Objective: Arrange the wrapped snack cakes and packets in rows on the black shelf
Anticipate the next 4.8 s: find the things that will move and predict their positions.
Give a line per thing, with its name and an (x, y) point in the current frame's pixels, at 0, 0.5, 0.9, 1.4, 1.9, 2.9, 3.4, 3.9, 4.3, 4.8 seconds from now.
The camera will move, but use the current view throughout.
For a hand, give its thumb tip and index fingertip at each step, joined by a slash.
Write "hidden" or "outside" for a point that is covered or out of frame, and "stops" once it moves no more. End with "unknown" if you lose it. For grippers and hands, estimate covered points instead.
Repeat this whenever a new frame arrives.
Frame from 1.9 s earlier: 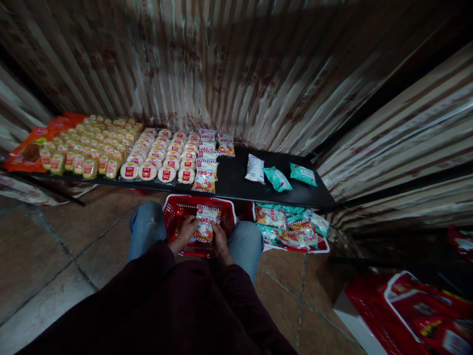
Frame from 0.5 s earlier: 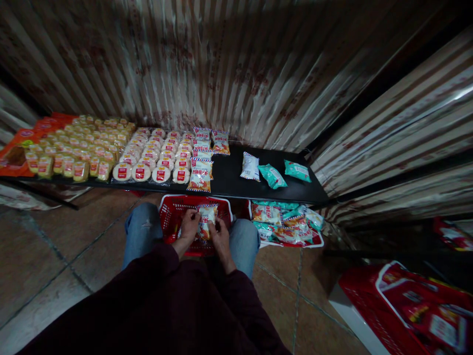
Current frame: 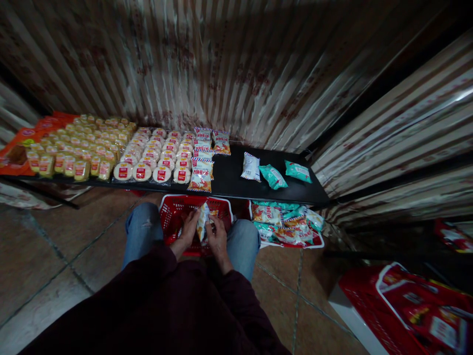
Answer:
white and orange snack packet with striped edges: (203, 222) (200, 220) (202, 223) (202, 223) (201, 225) (200, 224) (208, 222) (214, 219) (217, 215) (225, 201)
left hand: (200, 211)/(202, 211) (204, 216)/(201, 214) (203, 218)/(202, 215) (201, 219)/(201, 215) (199, 221)/(203, 218) (194, 219)/(196, 218) (203, 226)/(200, 221) (208, 223)/(207, 219) (213, 219)/(208, 213) (217, 210)/(216, 202)
right hand: (209, 223)/(208, 217) (209, 226)/(205, 218) (214, 224)/(213, 218) (213, 225)/(211, 220) (213, 227)/(212, 218) (201, 230)/(206, 220) (206, 232)/(209, 222) (215, 227)/(217, 218) (222, 223)/(222, 214) (231, 211)/(231, 203)

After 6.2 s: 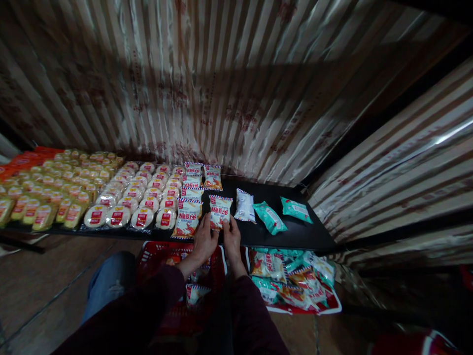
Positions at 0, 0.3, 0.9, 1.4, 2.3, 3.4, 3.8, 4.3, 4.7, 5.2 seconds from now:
white and orange snack packet with striped edges: (220, 212) (219, 208) (219, 198) (217, 192) (215, 186) stops
left hand: (217, 232)/(213, 214) (216, 226)/(212, 210) (218, 210)/(212, 200) (218, 200)/(212, 192) (218, 193)/(211, 188) (218, 196)/(211, 188) (221, 201)/(215, 193) (219, 222)/(219, 216) (216, 234)/(219, 230) (195, 282)/(200, 278)
right hand: (226, 221)/(228, 215) (226, 216)/(228, 210) (226, 204)/(225, 200) (224, 195)/(222, 192) (219, 193)/(220, 189) (218, 184)/(223, 181) (222, 192)/(226, 187) (208, 219)/(207, 211) (219, 223)/(218, 216) (202, 271)/(199, 257)

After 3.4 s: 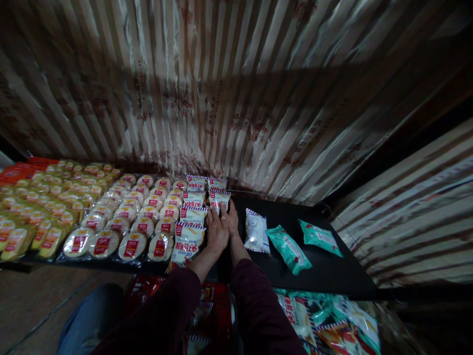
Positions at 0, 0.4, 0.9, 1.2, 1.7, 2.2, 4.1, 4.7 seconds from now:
white and orange snack packet with striped edges: (198, 345) (198, 345) hidden hidden hidden (173, 354) (167, 347) (183, 325)
left hand: (222, 219)/(215, 208) (226, 227)/(220, 214) (223, 254)/(224, 245) (220, 273)/(223, 264) (191, 337)/(198, 328) unknown
right hand: (223, 204)/(228, 199) (227, 213)/(232, 207) (210, 251)/(210, 238) (224, 255)/(222, 245) (201, 318)/(199, 297) (183, 349)/(177, 345) outside/(172, 332) (179, 341)/(189, 318)

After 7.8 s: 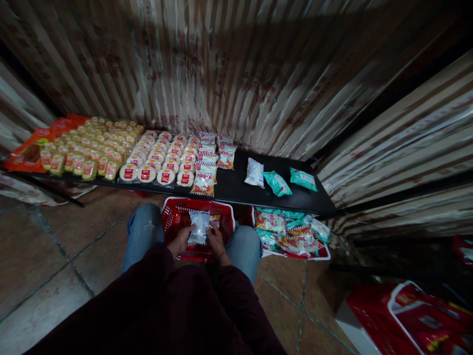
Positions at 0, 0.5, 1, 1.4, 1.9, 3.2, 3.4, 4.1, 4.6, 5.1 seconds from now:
white and orange snack packet with striped edges: (198, 227) (199, 228) (205, 226) (208, 224) (207, 225) (217, 223) (220, 222) (229, 204) (233, 188) (234, 179)
left hand: (197, 222)/(200, 227) (200, 223)/(200, 225) (199, 226)/(200, 224) (202, 230)/(203, 226) (200, 227)/(198, 227) (211, 231)/(209, 224) (213, 229)/(211, 222) (223, 212)/(220, 207) (229, 193)/(226, 189) (227, 189)/(222, 180)

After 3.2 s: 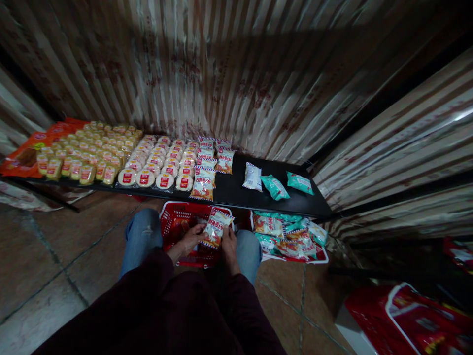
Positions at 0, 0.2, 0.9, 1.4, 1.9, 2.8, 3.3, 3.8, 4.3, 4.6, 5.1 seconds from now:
white and orange snack packet with striped edges: (217, 228) (219, 226) (228, 208) (232, 192) (233, 183) (231, 175) (230, 169) stops
left hand: (211, 236)/(208, 229) (213, 234)/(210, 227) (222, 216)/(219, 211) (228, 197)/(225, 194) (226, 193)/(221, 184) (228, 191)/(225, 178) (228, 191)/(226, 176) (228, 190)/(225, 175) (228, 191)/(224, 176) (229, 189)/(225, 176) (222, 165)/(226, 160)
right hand: (227, 226)/(221, 226) (230, 224)/(225, 223) (236, 214)/(233, 210) (240, 198)/(238, 195) (240, 189)/(237, 187) (238, 179)/(235, 180) (237, 176)/(234, 175) (236, 175)/(234, 174) (235, 174)/(237, 170) (229, 174)/(237, 168) (228, 174)/(237, 168)

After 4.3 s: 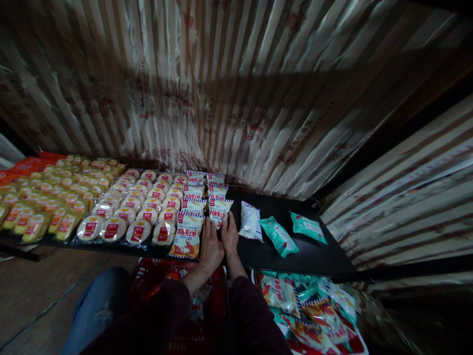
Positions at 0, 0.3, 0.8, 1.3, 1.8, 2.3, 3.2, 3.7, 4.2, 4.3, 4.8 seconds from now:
left hand: (216, 242)/(213, 222) (218, 241)/(213, 222) (209, 210)/(214, 202) (206, 196)/(208, 197) (204, 193)/(205, 196) (214, 207)/(219, 200) (215, 253)/(218, 231) (216, 252)/(218, 232) (215, 257)/(218, 237) (215, 261)/(218, 240) (208, 283)/(216, 258)
right hand: (226, 219)/(229, 212) (218, 220)/(229, 210) (217, 219)/(229, 210) (217, 219)/(228, 210) (217, 218)/(227, 210) (217, 220)/(226, 211) (223, 218)/(226, 210) (222, 220)/(226, 212) (222, 224)/(228, 215) (222, 226)/(228, 217) (220, 246)/(225, 232)

